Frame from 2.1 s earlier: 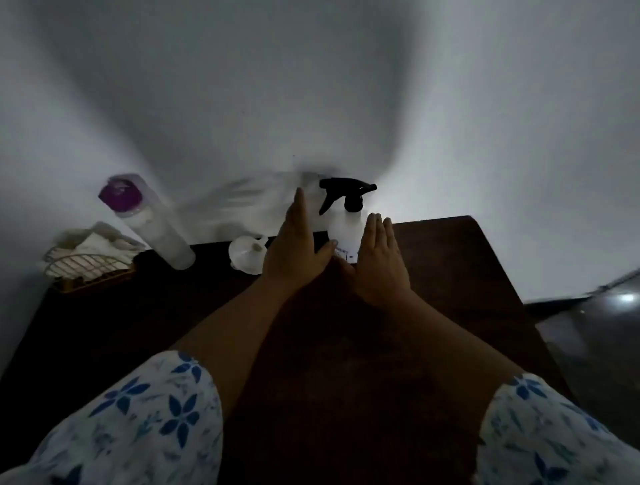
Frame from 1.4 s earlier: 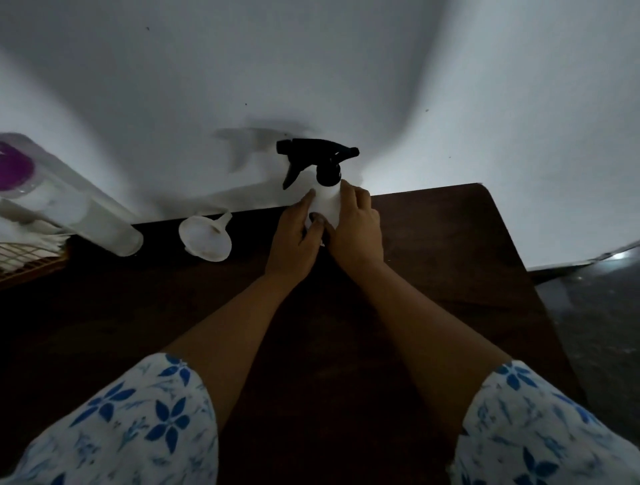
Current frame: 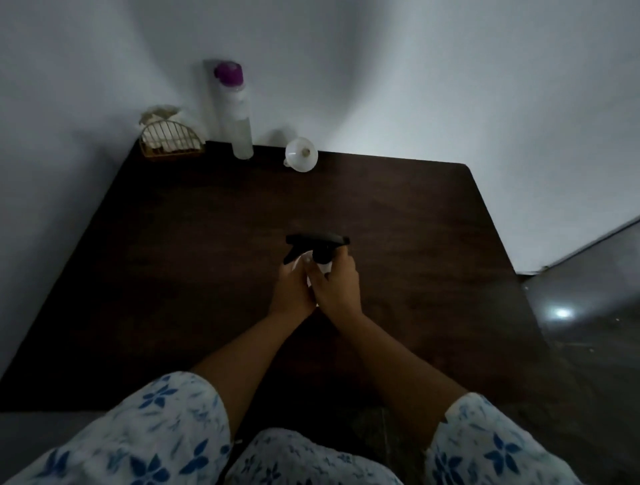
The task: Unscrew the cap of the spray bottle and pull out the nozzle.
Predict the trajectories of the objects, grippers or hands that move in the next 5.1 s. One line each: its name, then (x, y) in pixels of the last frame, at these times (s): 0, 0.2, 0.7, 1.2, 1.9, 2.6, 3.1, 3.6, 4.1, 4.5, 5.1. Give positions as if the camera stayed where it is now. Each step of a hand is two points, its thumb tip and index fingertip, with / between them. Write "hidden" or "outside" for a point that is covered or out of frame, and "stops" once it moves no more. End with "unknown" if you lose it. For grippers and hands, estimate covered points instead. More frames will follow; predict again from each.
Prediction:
white spray bottle body: (313, 282) (317, 280) (322, 281) (320, 281) (319, 278) (324, 279) (328, 276) stops
black spray nozzle with tube: (317, 245) (322, 241) (323, 245) (326, 246) (327, 248) (327, 247) (341, 238) (384, 221) (450, 201) (487, 219) (522, 206)
left hand: (323, 268)/(322, 266) (327, 274)/(322, 263) (326, 270)/(318, 254) (324, 274)/(325, 256) (325, 273)/(327, 253) (327, 277)/(324, 257) (332, 277)/(322, 248) (332, 278)/(317, 247) stops
right hand: (304, 256)/(322, 246) (314, 250)/(329, 242) (321, 255)/(319, 241) (320, 255)/(329, 241) (326, 263)/(320, 240) (322, 262)/(317, 236) (326, 250)/(326, 232) (353, 227)/(365, 200) (409, 220)/(415, 196) (438, 239)/(440, 223) (475, 213)/(477, 208)

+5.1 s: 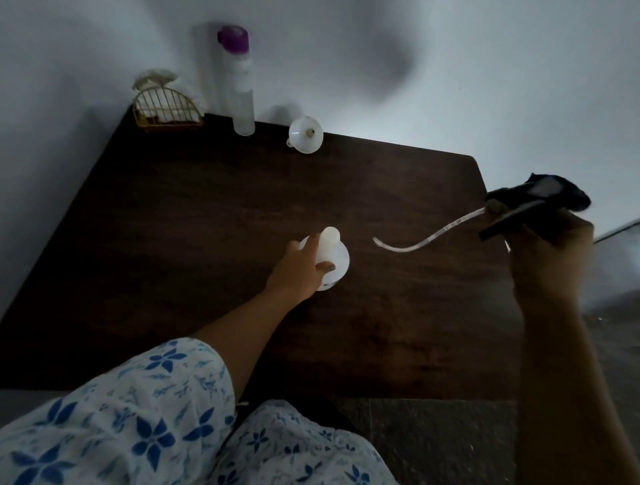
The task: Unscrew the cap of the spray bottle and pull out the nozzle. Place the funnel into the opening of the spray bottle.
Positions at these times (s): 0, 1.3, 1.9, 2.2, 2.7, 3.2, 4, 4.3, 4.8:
black spray nozzle with tube: (537, 200) (371, 309) (374, 299) stops
white plastic funnel: (305, 135) (305, 135) (305, 135) (305, 135) (306, 132) (313, 136) (344, 165) (341, 196) (343, 200)
left hand: (332, 262)/(316, 230) (331, 262)/(317, 229) (283, 227)/(282, 195) (295, 180)/(285, 148) (312, 145)/(282, 118) (318, 149)/(284, 117) (323, 185)/(322, 155) (315, 211)/(321, 187) (318, 214)/(322, 190)
right hand: (492, 204)/(495, 198) (386, 320)/(359, 289) (369, 250)/(353, 219) (337, 181)/(332, 150) (308, 150)/(320, 121) (326, 155)/(332, 119) (355, 184)/(365, 154) (355, 217)/(365, 191) (356, 220)/(367, 191)

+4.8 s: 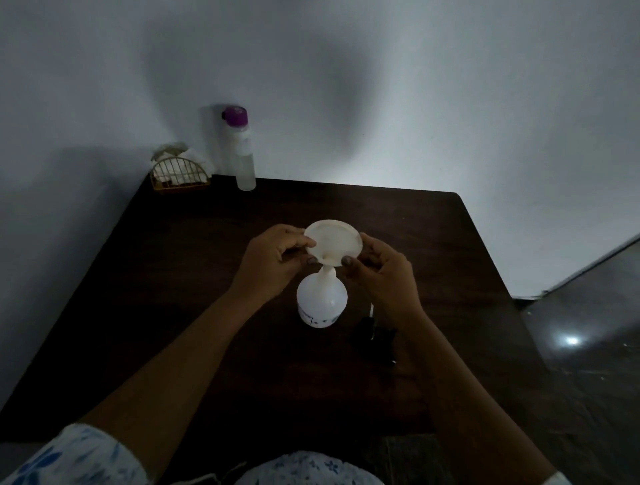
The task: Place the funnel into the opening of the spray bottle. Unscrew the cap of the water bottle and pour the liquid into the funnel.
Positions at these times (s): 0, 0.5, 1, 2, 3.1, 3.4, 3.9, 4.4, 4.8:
white plastic funnel: (333, 243) (329, 255) stops
clear water bottle: (242, 157) (242, 157) (242, 157) (239, 153) (209, 138) (193, 152) (215, 261) (327, 287) (418, 311)
purple bottle cap: (235, 116) (235, 116) (235, 116) (234, 118) (197, 66) (156, 38) (152, 128) (330, 167) (465, 150)
left hand: (311, 257)/(313, 236) (315, 278)/(313, 237) (281, 224)/(244, 172) (238, 150)/(216, 127) (215, 113)/(179, 54) (185, 110)/(139, 26) (189, 179)/(132, 146) (355, 221)/(293, 174) (506, 206)/(469, 223)
right hand: (344, 260)/(353, 234) (336, 274)/(354, 242) (290, 208)/(339, 166) (227, 149)/(255, 112) (205, 125)/(204, 70) (143, 139)/(161, 40) (149, 245)/(168, 144) (272, 259)/(325, 185) (389, 223)/(402, 198)

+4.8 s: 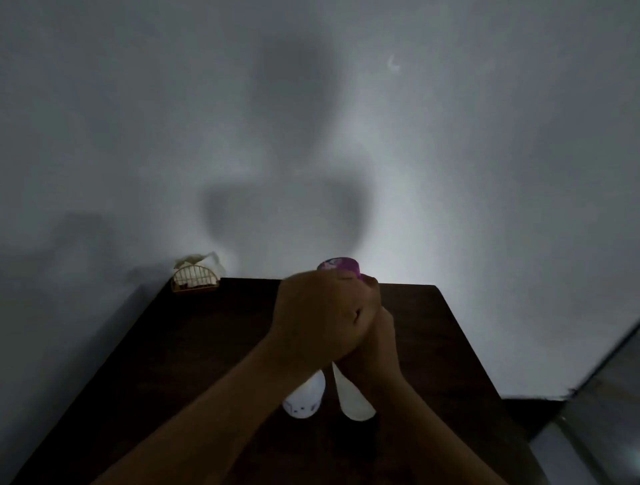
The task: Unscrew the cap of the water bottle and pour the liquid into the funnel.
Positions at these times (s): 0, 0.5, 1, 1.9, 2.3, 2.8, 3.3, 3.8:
clear water bottle: (352, 385) (384, 347) (373, 343) (377, 353) (371, 354) (380, 360) (378, 358) (373, 347)
purple bottle cap: (339, 268) (397, 269) (403, 274) (400, 285) (404, 297) (418, 299) (402, 293) (428, 280)
left hand: (371, 300)/(349, 311) (390, 337)/(377, 281) (393, 359)/(365, 302) (399, 370)/(368, 305) (392, 370)/(361, 304) (396, 379)/(375, 322) (395, 377)/(369, 315) (387, 381)/(371, 328)
right hand: (317, 313)/(326, 296) (347, 319)/(384, 276) (367, 261)/(395, 219) (373, 309)/(359, 277) (410, 303)/(385, 312) (422, 315)/(378, 296) (367, 313)/(371, 279) (399, 310)/(400, 275)

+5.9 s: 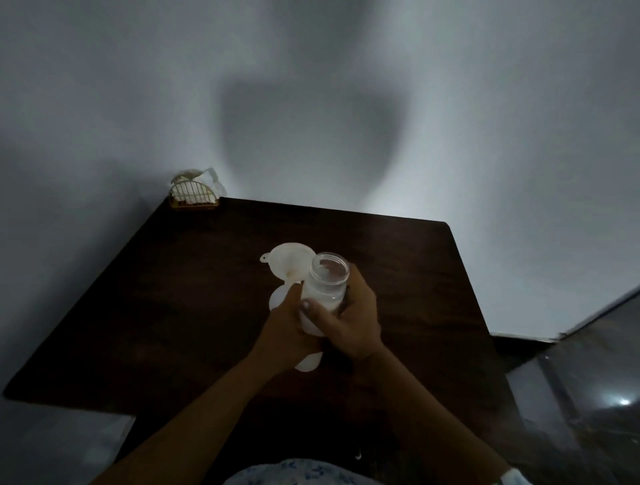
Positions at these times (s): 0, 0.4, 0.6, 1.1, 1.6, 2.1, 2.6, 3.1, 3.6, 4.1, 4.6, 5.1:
clear water bottle: (321, 305) (339, 293) (338, 267) (355, 265) (357, 257) (359, 246) (358, 246) (361, 246) (360, 246) (357, 244) stops
left hand: (330, 335)/(321, 285) (301, 292)/(283, 263) (283, 273)/(261, 239) (303, 282)/(273, 227) (307, 275)/(278, 233) stops
right hand: (302, 294)/(323, 259) (312, 280)/(329, 250) (313, 273)/(333, 235) (315, 269)/(322, 228) (314, 268)/(315, 229) (317, 265)/(312, 231) (316, 264)/(312, 230) (322, 265)/(315, 230) (320, 264)/(313, 228) (316, 260)/(310, 224) stops

